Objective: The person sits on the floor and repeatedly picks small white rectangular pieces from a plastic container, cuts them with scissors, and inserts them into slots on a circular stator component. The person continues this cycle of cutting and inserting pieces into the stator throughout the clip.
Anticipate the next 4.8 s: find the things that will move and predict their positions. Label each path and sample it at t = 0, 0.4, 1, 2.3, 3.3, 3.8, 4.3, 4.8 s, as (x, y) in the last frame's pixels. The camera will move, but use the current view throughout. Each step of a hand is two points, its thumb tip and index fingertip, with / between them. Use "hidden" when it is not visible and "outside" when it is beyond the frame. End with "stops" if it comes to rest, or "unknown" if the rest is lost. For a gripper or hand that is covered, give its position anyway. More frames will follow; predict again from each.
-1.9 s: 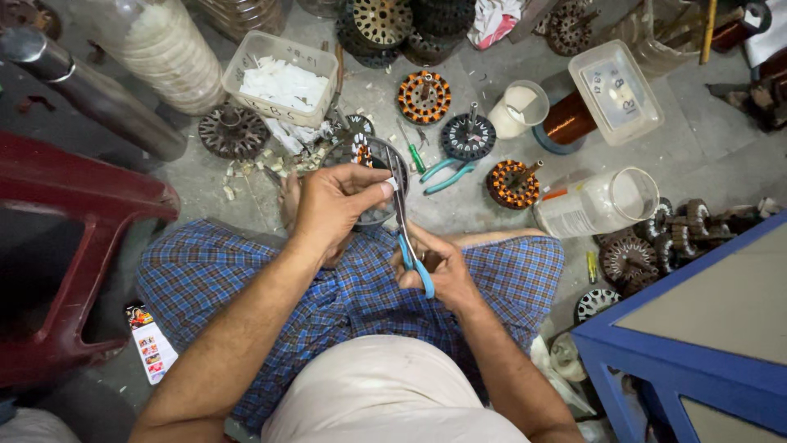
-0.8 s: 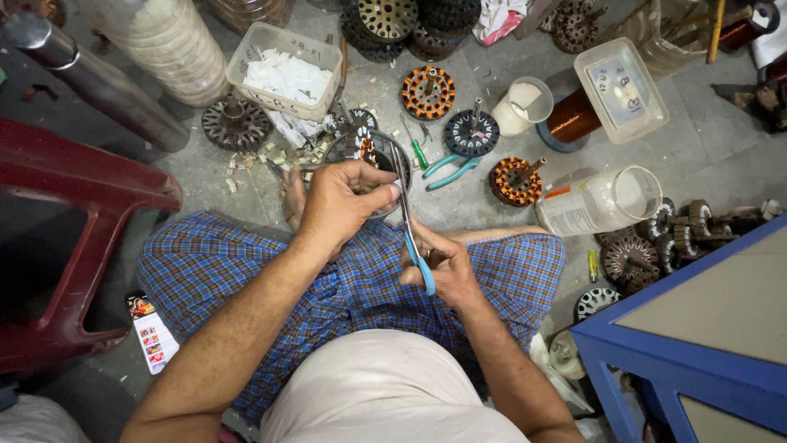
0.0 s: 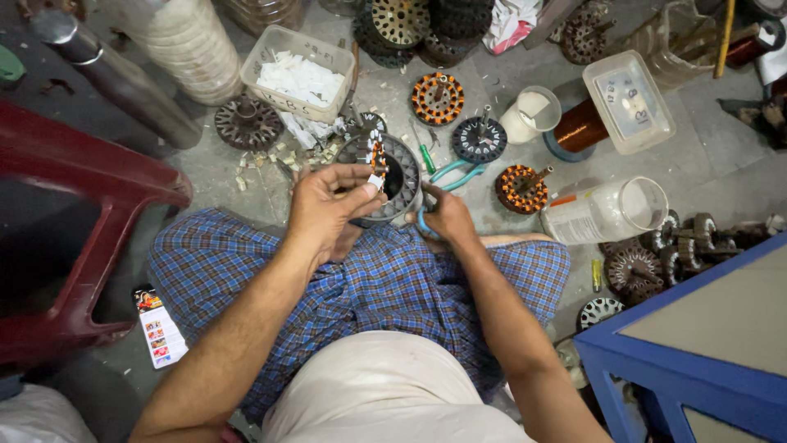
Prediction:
copper-wound stator with shaft and white inserts: (375, 158) (375, 158) (375, 158) (376, 163) (371, 170) (372, 176) (374, 178) (378, 181)
small white insulation piece: (375, 182) (372, 189) (390, 226) (378, 178) hidden hidden hidden hidden
left hand: (371, 186)/(372, 171) (365, 193)/(366, 184) (383, 226)/(388, 215) (376, 186)/(362, 167) (375, 186)/(365, 163) (361, 167)/(365, 155) (363, 173)/(362, 165) (364, 179)/(363, 164)
right hand: (414, 216)/(426, 181) (421, 195)/(426, 188) (399, 225)/(400, 216) (387, 175)/(389, 163) (380, 165)/(383, 157) (384, 167)/(386, 163) (383, 169)/(386, 161) (395, 181)/(392, 168)

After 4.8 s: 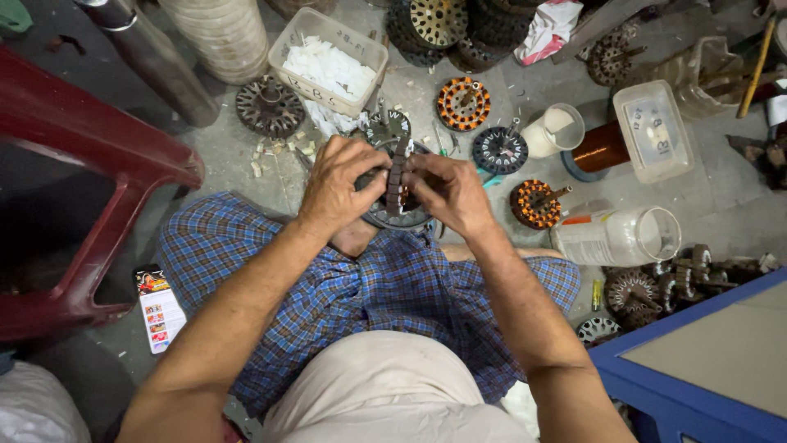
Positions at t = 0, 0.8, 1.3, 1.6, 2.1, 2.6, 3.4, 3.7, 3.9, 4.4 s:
blue-handled scissors: (434, 229) hidden hidden hidden hidden hidden (468, 192) (456, 234) (443, 237) (443, 236)
copper-wound stator with shaft and white inserts: (397, 181) (396, 175) (412, 171) stops
small white insulation piece: hidden hidden hidden hidden hidden hidden (411, 146) (433, 180) (437, 187) (436, 192)
left hand: (383, 178)/(383, 163) (388, 223)/(396, 136) (386, 154)/(394, 94) (353, 82)/(352, 68) (344, 101)/(336, 91) (339, 82)/(336, 75) (408, 150)/(409, 127) (433, 186)/(431, 173) (437, 193)/(436, 178) (437, 197)/(437, 182)
right hand: (414, 182)/(411, 169) (422, 225)/(432, 207) (429, 213)/(435, 202) (433, 216)/(439, 195) (431, 210)/(439, 190) (430, 210)/(438, 190) (460, 227)/(471, 186) (444, 287)/(455, 221) (432, 294)/(444, 224) (427, 293)/(441, 224)

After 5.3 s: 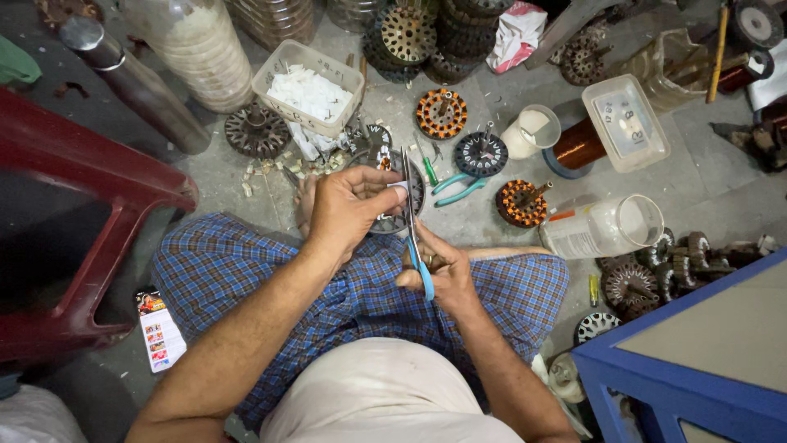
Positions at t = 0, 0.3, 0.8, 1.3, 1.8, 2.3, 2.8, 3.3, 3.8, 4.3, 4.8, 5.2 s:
blue-handled scissors: (413, 229) (426, 220) (440, 207) hidden hidden hidden (416, 231) stops
copper-wound stator with shaft and white inserts: (382, 161) (382, 161) (382, 161) (382, 161) (382, 161) (382, 161) (378, 180) stops
small white insulation piece: (398, 187) (395, 184) (368, 175) (369, 179) (391, 220) (383, 219) (379, 180) hidden hidden hidden hidden hidden
left hand: (399, 192)/(399, 179) (395, 188)/(394, 176) (359, 179)/(361, 173) (360, 182)/(361, 177) (386, 218)/(384, 213) (379, 213)/(377, 211) (382, 190)/(369, 178) (378, 192)/(366, 178) (380, 191)/(369, 169) (379, 192)/(371, 169) (380, 194)/(370, 172) (379, 196)/(366, 175)
right hand: (400, 282)/(414, 217) (406, 260)/(428, 203) (426, 212)/(427, 175) (414, 220)/(422, 209) (404, 219)/(401, 209) (389, 233)/(388, 212) (387, 174)/(388, 166) (386, 171)/(388, 167) (393, 173)/(393, 166) (386, 175)/(388, 169) stops

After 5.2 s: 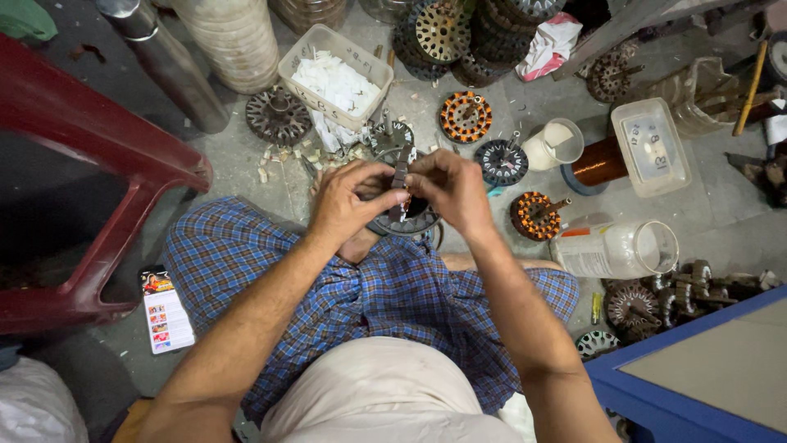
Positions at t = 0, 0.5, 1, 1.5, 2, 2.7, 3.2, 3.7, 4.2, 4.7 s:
blue-handled scissors: (434, 235) (434, 235) (434, 235) hidden hidden hidden hidden hidden (443, 225) (487, 218)
copper-wound stator with shaft and white inserts: (401, 185) (403, 187) (407, 190) (410, 189) (424, 184) stops
small white insulation piece: hidden hidden hidden hidden hidden hidden hidden hidden (365, 95) (420, 183)
left hand: (404, 199)/(392, 176) (405, 205)/(390, 176) (395, 250)/(406, 150) (396, 233)/(411, 145) (367, 100)/(366, 95) (345, 111)/(345, 106) (339, 121)/(340, 112) (346, 102)/(352, 96) (361, 88)/(359, 87) (413, 188)/(414, 173)
right hand: (410, 178)/(415, 175) (411, 191)/(412, 177) (450, 217)/(453, 210) (429, 238)/(440, 229) (437, 226)/(440, 214) (438, 220)/(441, 208) (436, 220)/(440, 209) (435, 219)/(439, 207) (436, 223)/(442, 203) (469, 253)/(474, 211)

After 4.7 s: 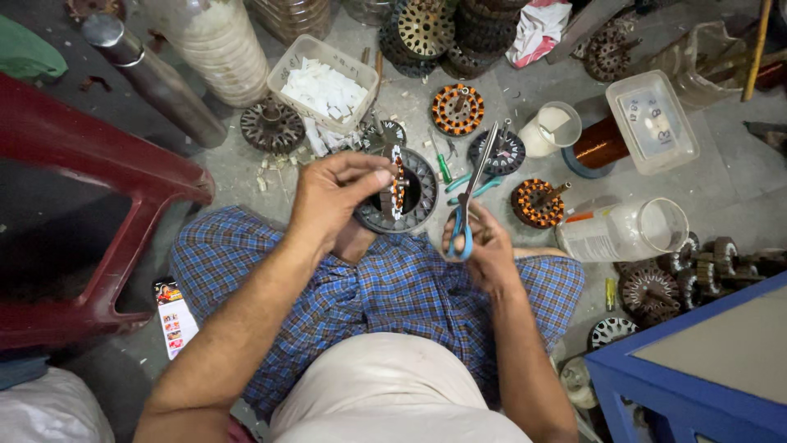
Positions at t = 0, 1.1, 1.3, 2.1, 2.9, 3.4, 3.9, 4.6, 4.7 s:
blue-handled scissors: (467, 203) (431, 240) (431, 240) (428, 239) (439, 231) (438, 221) (435, 235) stops
small white insulation piece: (392, 172) (426, 198) (425, 198) (420, 196) (415, 195) (386, 181) (393, 195) (397, 215) (398, 212)
left hand: (385, 178)/(385, 163) (419, 201)/(422, 189) (418, 202)/(421, 190) (415, 199)/(416, 189) (409, 198)/(411, 187) (378, 186)/(378, 171) (384, 198)/(385, 190) (392, 207)/(389, 208) (393, 207)/(390, 206)
right hand: (456, 240)/(462, 198) (422, 294)/(431, 225) (419, 294)/(430, 226) (415, 296)/(427, 226) (420, 272)/(443, 210) (436, 220)/(443, 201) (454, 198)/(456, 187) (404, 228)/(403, 206) (405, 224)/(405, 203)

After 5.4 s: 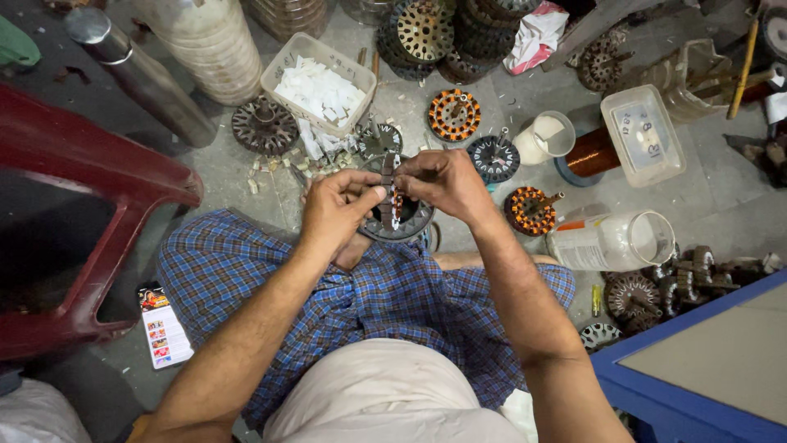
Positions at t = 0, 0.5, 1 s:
left hand: (382, 192)/(379, 180) (381, 196)/(379, 184) (314, 193)/(314, 178)
right hand: (402, 182)/(400, 176) (401, 181)/(401, 176) (454, 174)/(455, 162)

